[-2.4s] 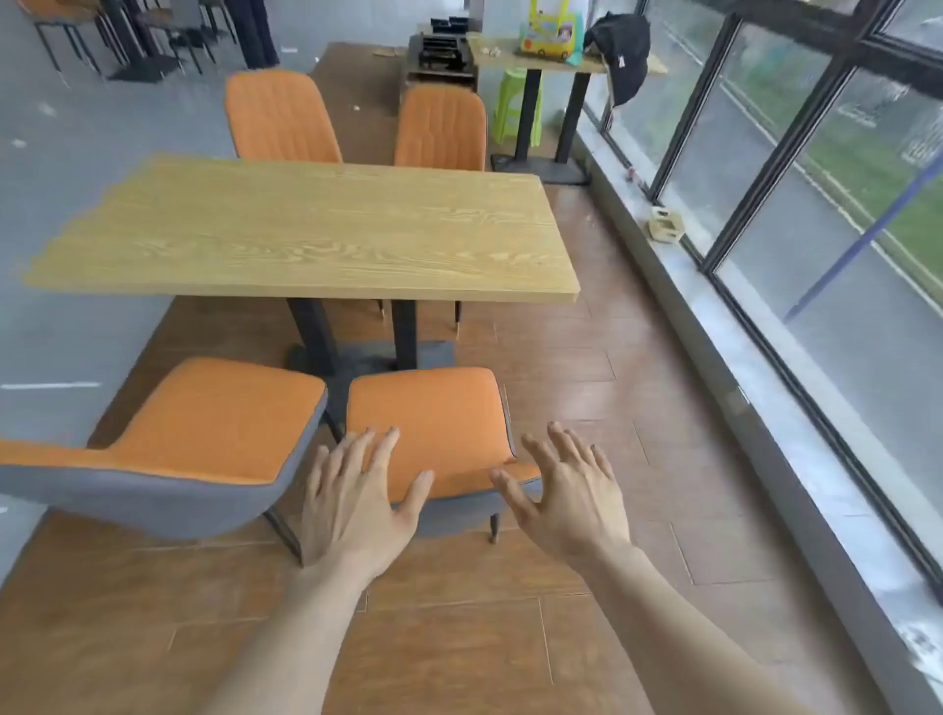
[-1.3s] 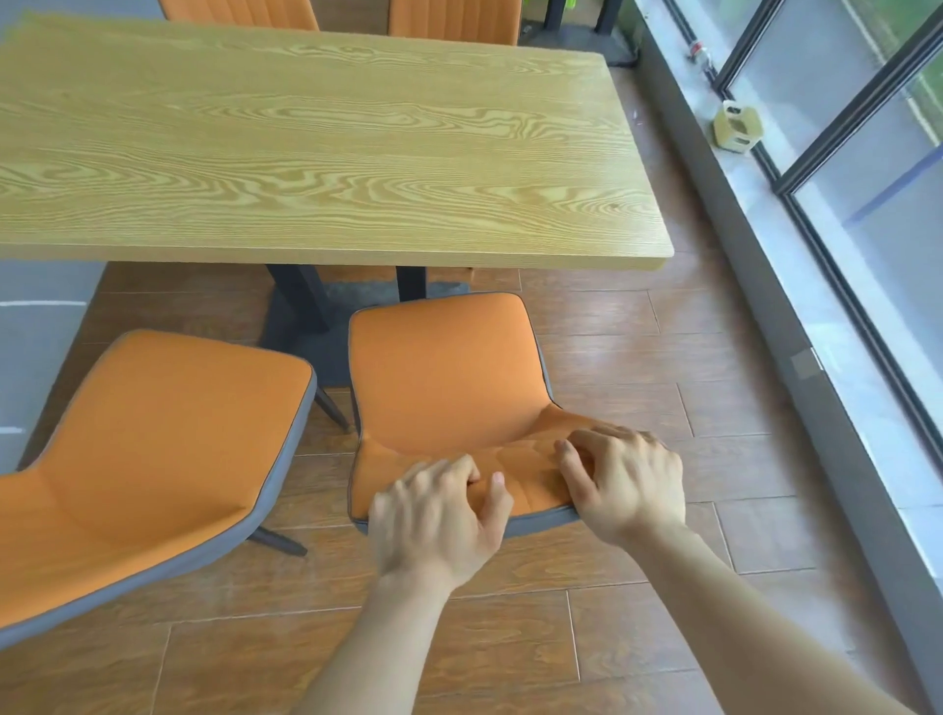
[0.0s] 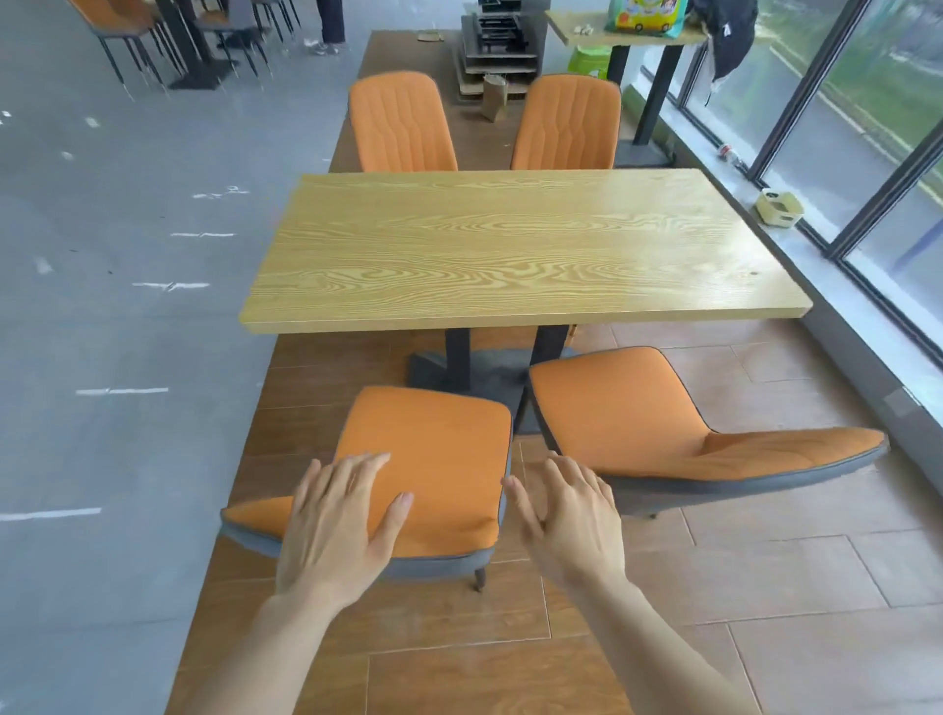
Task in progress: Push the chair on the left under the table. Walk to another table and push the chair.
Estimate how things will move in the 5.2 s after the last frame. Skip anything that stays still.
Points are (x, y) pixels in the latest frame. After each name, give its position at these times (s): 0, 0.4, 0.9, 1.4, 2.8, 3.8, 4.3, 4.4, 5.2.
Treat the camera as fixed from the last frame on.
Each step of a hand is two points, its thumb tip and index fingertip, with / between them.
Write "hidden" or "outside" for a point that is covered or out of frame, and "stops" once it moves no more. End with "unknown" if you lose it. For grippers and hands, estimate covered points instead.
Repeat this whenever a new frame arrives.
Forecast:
orange padded chair with grey back: (405, 484) (401, 485) (407, 446) (406, 420) hidden hidden hidden hidden (375, 420)
left hand: (404, 489)/(385, 459) (325, 484)/(315, 519) (342, 422)/(320, 458) (338, 379)/(319, 410) outside outside outside outside outside
right hand: (513, 477)/(529, 475) (398, 498)/(420, 542) (419, 433)/(435, 470) (404, 393)/(417, 419) outside outside outside outside outside

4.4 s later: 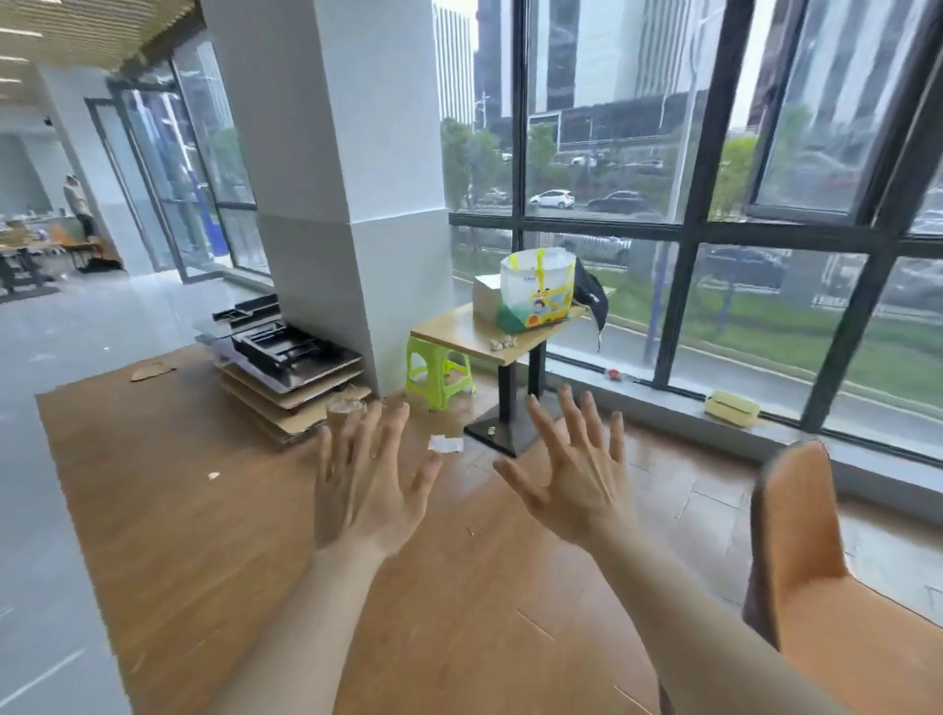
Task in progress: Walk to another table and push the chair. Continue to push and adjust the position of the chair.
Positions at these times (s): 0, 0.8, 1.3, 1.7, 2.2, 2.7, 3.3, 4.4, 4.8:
orange padded chair with grey back: (828, 597) (828, 597) (828, 597) (828, 597) (828, 597) (828, 597) (828, 597) (828, 597) (834, 571)
left hand: (434, 450)/(403, 407) (742, 447)/(759, 429) (716, 696)/(751, 709) (720, 707)/(710, 714) outside outside outside (815, 442)/(835, 457) (821, 459)/(812, 473)
right hand: (500, 456)/(531, 395) (800, 517)/(896, 541) outside outside outside outside outside (800, 460)/(817, 505) (799, 473)/(782, 502)

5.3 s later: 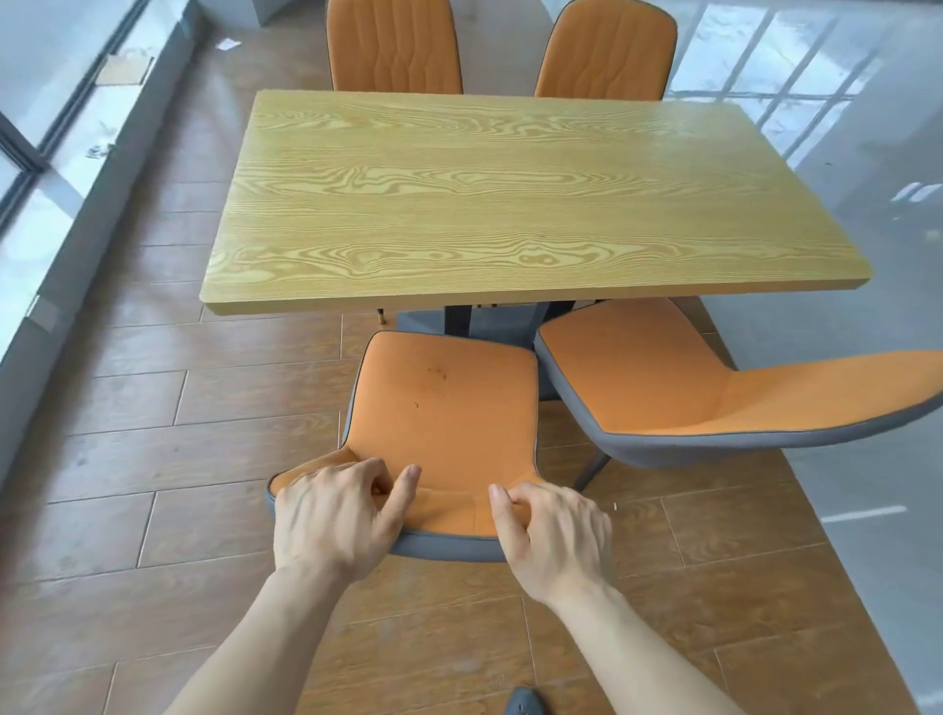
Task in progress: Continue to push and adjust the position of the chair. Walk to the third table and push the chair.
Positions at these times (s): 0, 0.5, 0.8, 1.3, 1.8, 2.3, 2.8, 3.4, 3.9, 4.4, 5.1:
orange padded chair with grey back: (685, 392) (685, 392) (685, 392) (685, 392) (685, 392) (685, 392) (685, 392) (715, 386) (730, 402) (761, 405) outside
orange padded chair with grey back: (435, 447) (436, 423) (447, 430) (451, 446) (449, 447) (456, 436) stops
left hand: (411, 467)/(375, 510) (408, 415)/(380, 443) (440, 433)/(410, 464) (465, 458)/(431, 491) (465, 462)/(431, 493) (545, 433)/(500, 414) (878, 392)/(804, 365) (904, 380)/(854, 404) (876, 428)/(816, 442) (859, 439)/(802, 447) outside
right hand: (498, 486)/(514, 522) (487, 436)/(502, 468) (520, 449)/(531, 477) (553, 459)/(556, 487) (548, 462)/(554, 484) (670, 424)/(670, 412) outside (913, 340)/(887, 364) (913, 394)/(891, 435) (911, 405)/(867, 431) outside

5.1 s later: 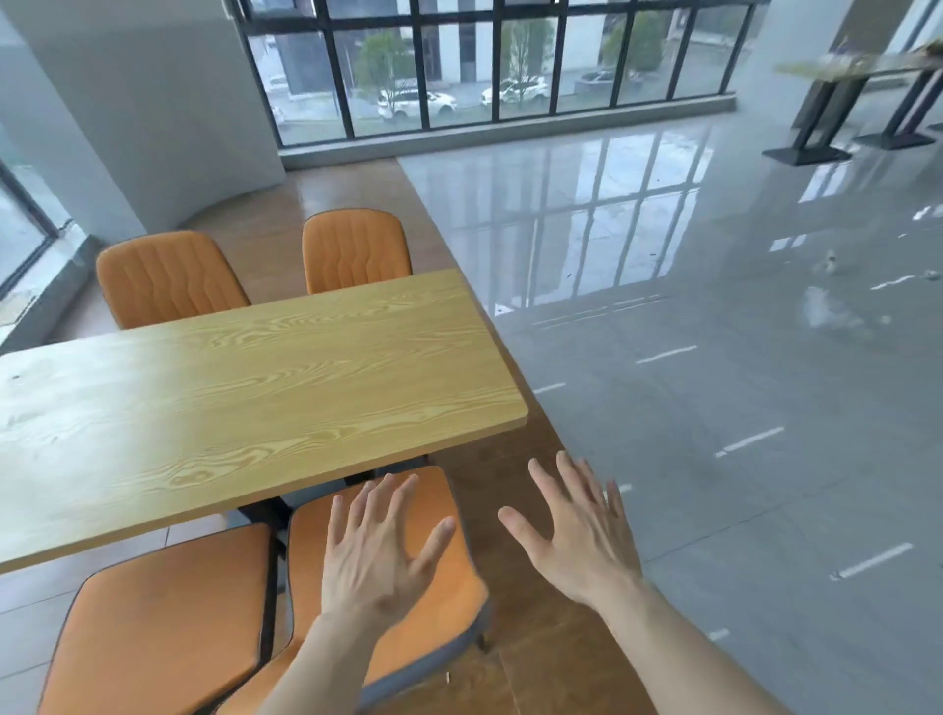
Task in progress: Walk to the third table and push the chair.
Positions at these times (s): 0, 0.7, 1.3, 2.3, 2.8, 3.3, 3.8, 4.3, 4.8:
orange padded chair with grey back: (357, 251) (357, 251) (357, 251) (357, 251) (357, 251) (357, 251) (357, 251) (350, 269) (334, 278)
left hand: (449, 516)/(418, 470) (797, 218)/(752, 185) (777, 116)/(748, 98) (521, 55)/(495, 51) (401, 70)/(373, 69) (332, 109)/(310, 118) (353, 203)/(353, 226) (347, 204)/(360, 234) (325, 206)/(337, 229)
right hand: (507, 507)/(536, 453) (867, 214)/(896, 186) (825, 113)/(847, 95) (545, 45)/(544, 36) (413, 60)/(402, 54) (321, 95)/(293, 97) (340, 201)/(318, 220) (338, 221)/(332, 228) (315, 218)/(306, 227)

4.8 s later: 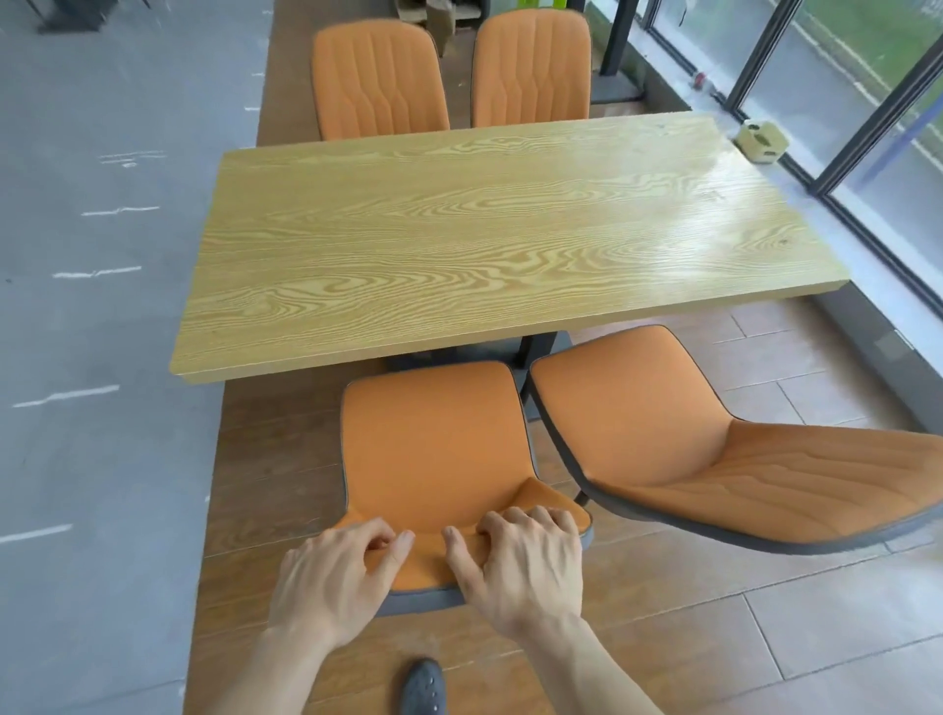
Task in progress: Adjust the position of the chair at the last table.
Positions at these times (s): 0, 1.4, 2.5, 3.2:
orange padded chair with grey back: (685, 442) (742, 435) (769, 468) (872, 474)
left hand: (404, 533)/(395, 541) (917, 478)/(832, 477) (871, 526)/(793, 522) (902, 511)/(786, 467)
right hand: (451, 532)/(493, 563) (939, 435)/(879, 437) (910, 489)/(893, 518) outside/(897, 456)

